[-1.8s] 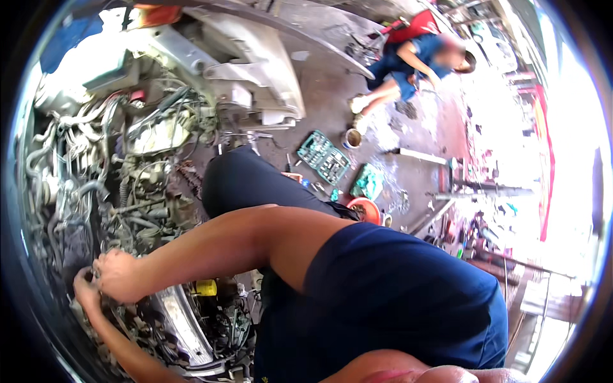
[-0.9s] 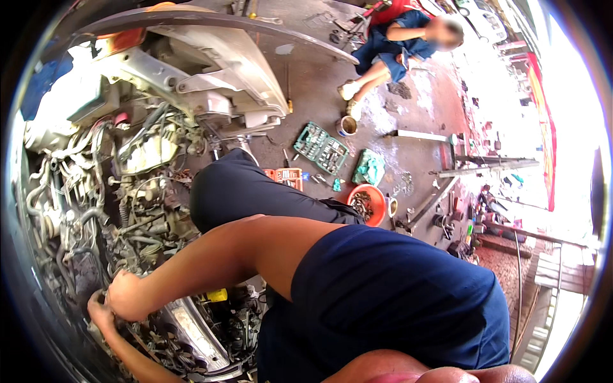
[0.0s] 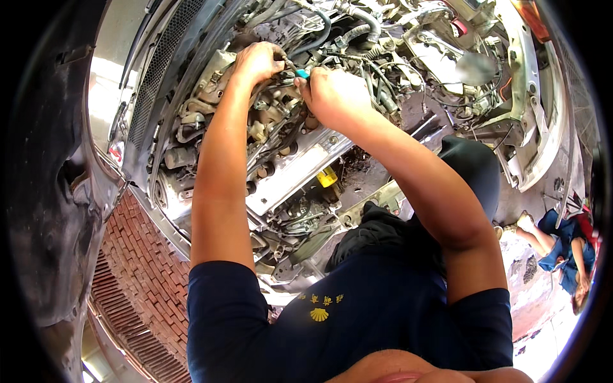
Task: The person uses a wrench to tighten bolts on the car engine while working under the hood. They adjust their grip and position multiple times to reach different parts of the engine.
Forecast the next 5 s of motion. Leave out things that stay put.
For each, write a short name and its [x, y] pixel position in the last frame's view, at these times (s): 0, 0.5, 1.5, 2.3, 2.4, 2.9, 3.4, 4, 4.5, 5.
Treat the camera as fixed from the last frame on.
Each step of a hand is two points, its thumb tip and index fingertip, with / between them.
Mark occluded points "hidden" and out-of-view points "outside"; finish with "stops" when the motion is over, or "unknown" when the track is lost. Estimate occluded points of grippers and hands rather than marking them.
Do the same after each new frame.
teal-handled pliers: [301, 73] hidden hidden [295, 67] [294, 68] [305, 75] [294, 64] hidden hidden [294, 60]
left hand: [284, 63]/[282, 53] [279, 65]/[274, 58] [269, 60]/[263, 53] [279, 67]/[278, 57] [281, 67]/[280, 56] [287, 66]/[284, 55] [276, 62]/[275, 55] [269, 67]/[269, 58] [272, 65]/[272, 57] [277, 61]/[277, 52]
right hand: [299, 85]/[320, 88] [293, 101]/[307, 83] [281, 87]/[288, 79] [289, 79]/[304, 81] [295, 89]/[305, 70] [297, 84]/[307, 66] [293, 83]/[299, 70] [280, 84]/[290, 79] [283, 80]/[291, 75] [289, 75]/[289, 72]

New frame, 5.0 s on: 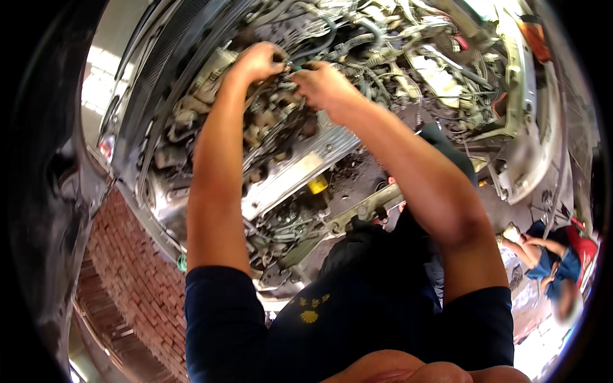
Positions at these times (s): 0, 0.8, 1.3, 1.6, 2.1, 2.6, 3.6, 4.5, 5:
teal-handled pliers: [297, 69] [307, 84] [300, 83] [299, 82] [297, 80] [290, 76] [293, 75] [292, 68] [291, 70]
left hand: [277, 68]/[278, 59] [284, 69]/[284, 59] [275, 52]/[281, 55] [278, 49]/[280, 53] [278, 49]/[281, 52] [278, 63]/[278, 61] stops
right hand: [290, 84]/[290, 81] [309, 97]/[317, 76] [302, 94]/[314, 83] [304, 94]/[308, 76] [303, 92]/[309, 81] [299, 93]/[303, 88] [300, 105]/[301, 84] [301, 102]/[299, 72] [301, 100]/[302, 79]

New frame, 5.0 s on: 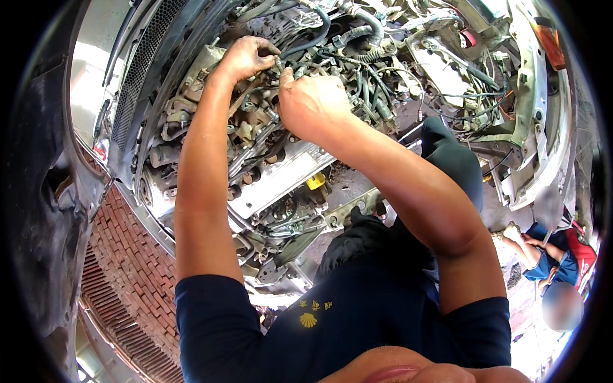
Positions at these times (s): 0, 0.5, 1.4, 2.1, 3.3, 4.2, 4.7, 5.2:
teal-handled pliers: [281, 68] [280, 64] [294, 71] [285, 64] [289, 58] [299, 67] [301, 69] [312, 76]
left hand: [272, 60]/[275, 52] [267, 62]/[269, 56] [275, 49]/[280, 47] [278, 46]/[282, 49] [276, 45]/[277, 42] [267, 58]/[276, 53] [270, 59]/[274, 50] [275, 61]/[274, 59]
right hand: [291, 99]/[293, 76] [278, 99]/[288, 90] [289, 69]/[293, 76] [292, 70]/[296, 68] [321, 86]/[326, 78] [298, 76]/[308, 65] [297, 73]/[314, 68] [305, 80]/[320, 70]

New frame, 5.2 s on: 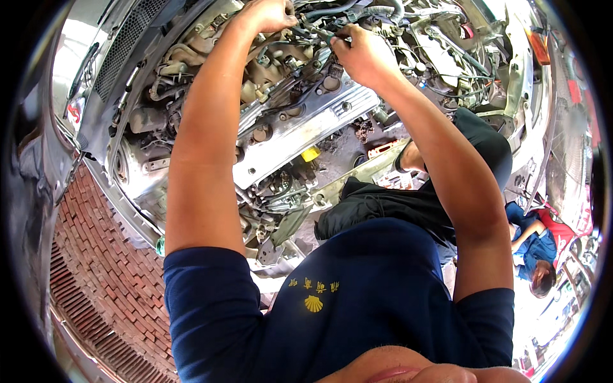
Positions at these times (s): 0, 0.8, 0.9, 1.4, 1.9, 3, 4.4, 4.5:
teal-handled pliers: [334, 37] [312, 33] [314, 33] [322, 28] [327, 27] [327, 37] [347, 39] [345, 38]
right hand: [330, 38]/[341, 34] [317, 41]/[324, 33] [315, 41]/[325, 39] [323, 39]/[322, 43] [319, 33]/[328, 34] [328, 44]/[335, 41] [350, 49]/[356, 44] [347, 51]/[354, 44]

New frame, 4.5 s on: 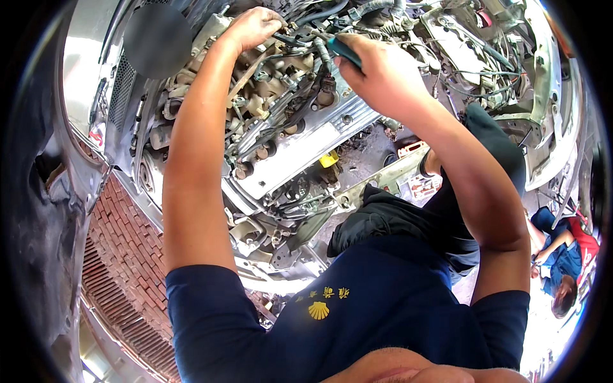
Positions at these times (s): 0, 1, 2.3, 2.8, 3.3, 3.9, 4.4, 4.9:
teal-handled pliers: [337, 46] [306, 49] [308, 49] [305, 49] [304, 50] [305, 47] [303, 46] [300, 36]
left hand: [279, 24]/[280, 21] [284, 30]/[285, 23] [285, 30]/[285, 23] [282, 30]/[284, 23] [283, 32]/[281, 24] [284, 32]/[283, 24] [284, 30]/[283, 24] [293, 27]/[293, 20]
right hand: [340, 60]/[350, 51] [314, 67]/[317, 45] [315, 64]/[324, 53] [313, 68]/[323, 57] [309, 67]/[319, 56] [310, 62]/[322, 56] [320, 65]/[325, 57] [322, 69]/[319, 40]

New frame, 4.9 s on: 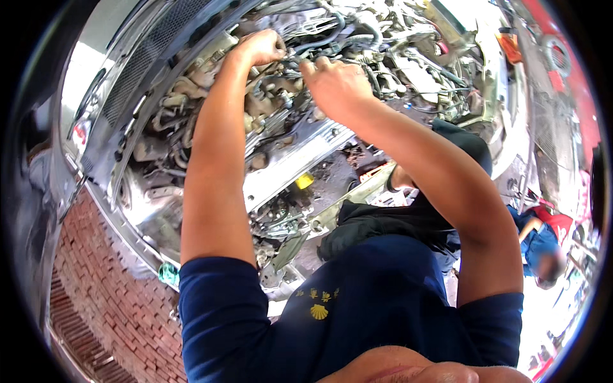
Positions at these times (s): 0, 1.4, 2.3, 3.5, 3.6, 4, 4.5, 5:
teal-handled pliers: [298, 61] [287, 62] [285, 62] [286, 59] [286, 61] hidden hidden hidden
right hand: [313, 90]/[313, 66] [289, 68]/[297, 83] [307, 96]/[297, 77] [299, 83]/[301, 69] [299, 87]/[302, 75] [303, 88]/[309, 86] [288, 75]/[298, 87] [302, 89]/[302, 87]

